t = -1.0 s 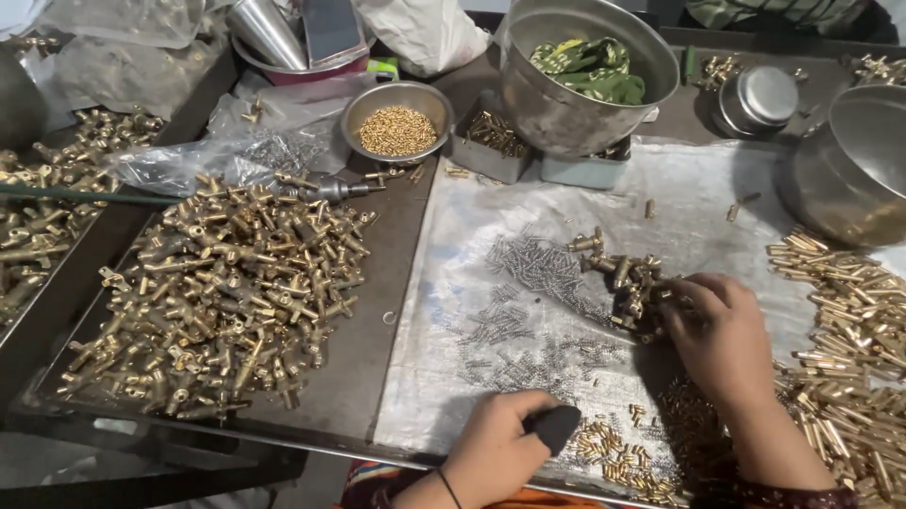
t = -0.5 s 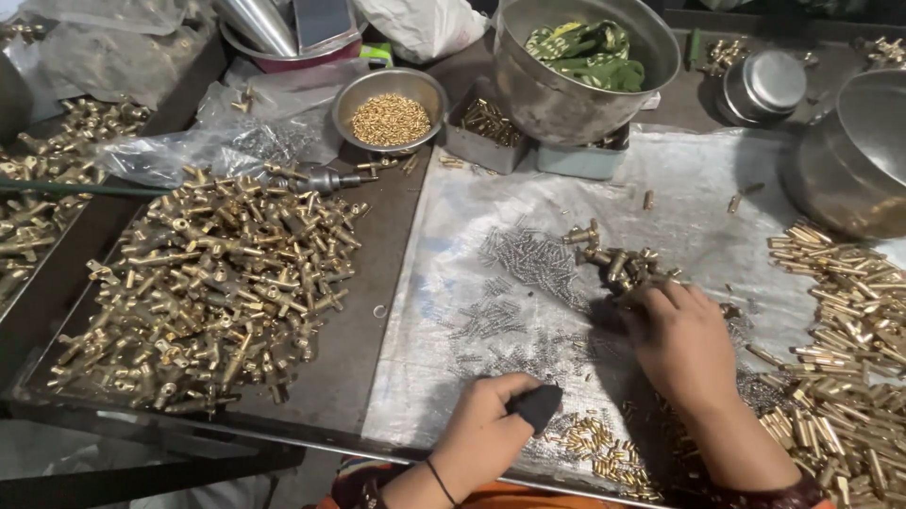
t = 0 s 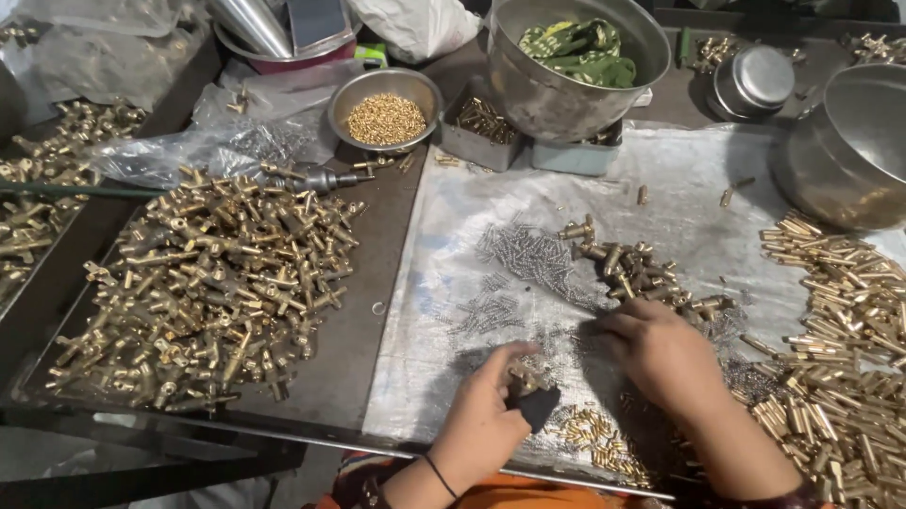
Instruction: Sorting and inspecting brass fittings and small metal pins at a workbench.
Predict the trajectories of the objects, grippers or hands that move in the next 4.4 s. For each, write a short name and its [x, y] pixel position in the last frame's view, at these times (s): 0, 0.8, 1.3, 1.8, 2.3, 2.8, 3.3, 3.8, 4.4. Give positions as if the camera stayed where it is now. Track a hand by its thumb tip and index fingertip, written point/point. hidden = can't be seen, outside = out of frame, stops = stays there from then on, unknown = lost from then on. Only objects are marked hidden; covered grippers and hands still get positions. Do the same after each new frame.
brass valve fitting: [528, 378] [532, 394] [536, 399] [539, 416] [533, 417] [521, 395] [543, 414] [544, 422] [532, 416]
left hand: [551, 405]/[551, 372] [552, 411]/[555, 398] [554, 416]/[563, 391] [558, 438]/[565, 422] [557, 439]/[563, 423] [555, 412]/[561, 403] [557, 434]/[566, 423] [566, 446]/[561, 438] [531, 400]/[544, 409]
right hand: [606, 339]/[604, 322] [598, 376]/[589, 354] [577, 401]/[572, 377] [556, 419]/[560, 406] [546, 421]/[553, 407] [727, 335]/[732, 321] [597, 397]/[592, 369] [564, 417]/[561, 401] [594, 413]/[584, 394]

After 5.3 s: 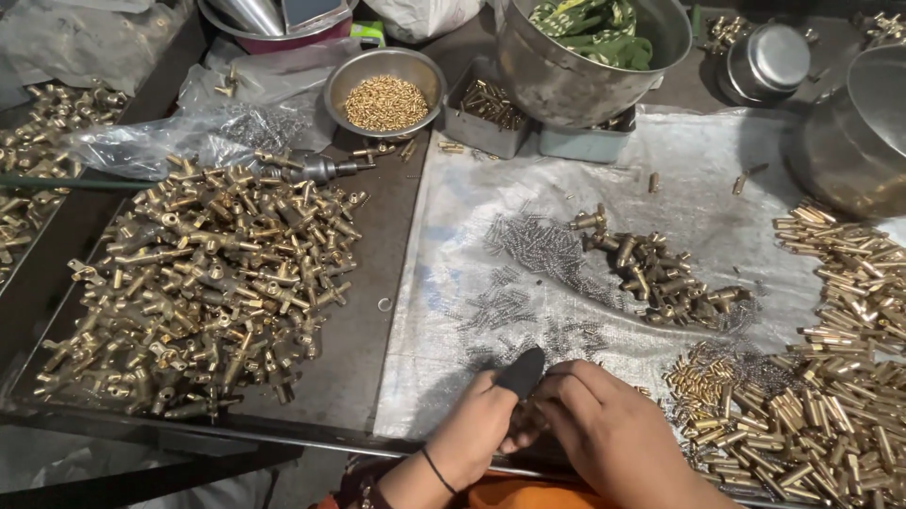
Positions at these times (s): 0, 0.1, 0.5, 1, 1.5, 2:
brass valve fitting: hidden hidden [668, 301] [539, 378] [557, 393] [547, 398]
left hand: [524, 375]/[535, 395] [532, 372]/[541, 408] [543, 374]/[544, 411] [549, 389]/[563, 389] [573, 427]/[581, 404] [561, 423]/[571, 402]
right hand: [545, 413]/[548, 395] [546, 421]/[553, 402] [667, 309]/[675, 294] [631, 395]/[624, 373] [600, 410]/[590, 388] [767, 316]/[773, 293]

